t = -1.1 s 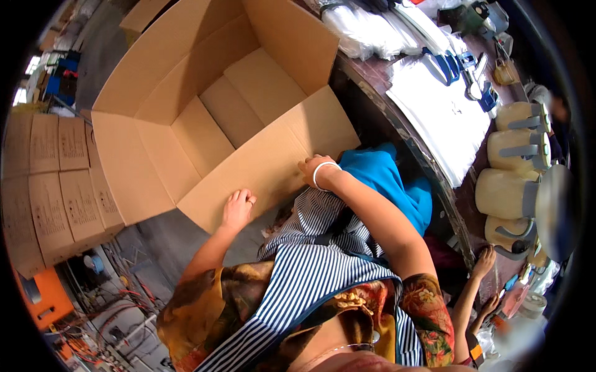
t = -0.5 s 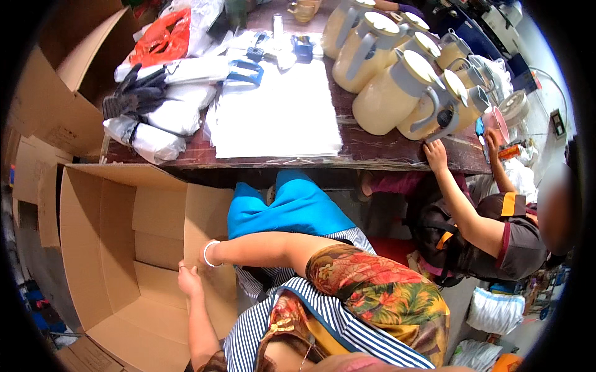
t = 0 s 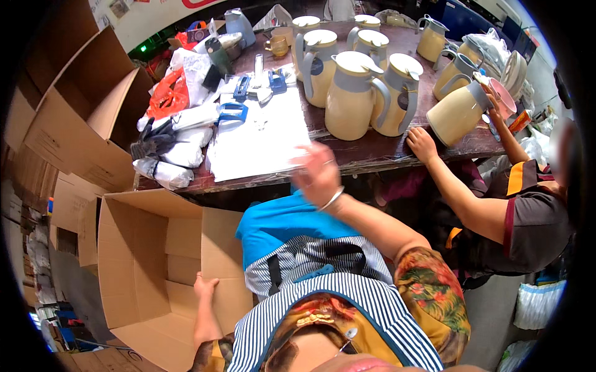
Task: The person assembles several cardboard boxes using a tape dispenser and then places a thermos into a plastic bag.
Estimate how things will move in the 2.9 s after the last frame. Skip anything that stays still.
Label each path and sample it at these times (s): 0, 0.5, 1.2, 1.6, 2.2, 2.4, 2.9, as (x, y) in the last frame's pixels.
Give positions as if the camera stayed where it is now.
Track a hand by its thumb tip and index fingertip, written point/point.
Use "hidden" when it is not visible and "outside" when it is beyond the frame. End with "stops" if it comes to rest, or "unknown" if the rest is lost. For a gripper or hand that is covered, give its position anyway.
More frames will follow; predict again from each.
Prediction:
cream thermos with grey handle: (352, 98) (351, 109) (290, 232) (282, 228) stops
clear plastic bag: hidden hidden (262, 138) (260, 139) (258, 138) (261, 121) (291, 151)
left hand: (218, 280)/(205, 273) (224, 243)/(214, 229) (271, 161)/(268, 162) (263, 156)/(260, 160) (245, 118)/(248, 121) (236, 116)/(244, 118) (261, 181)/(258, 176)
right hand: (300, 170)/(295, 160) (376, 103)/(380, 108) (319, 206)/(315, 206) (310, 203)/(309, 199) (250, 127)/(259, 130) (270, 106)/(267, 108) (340, 145)/(334, 146)

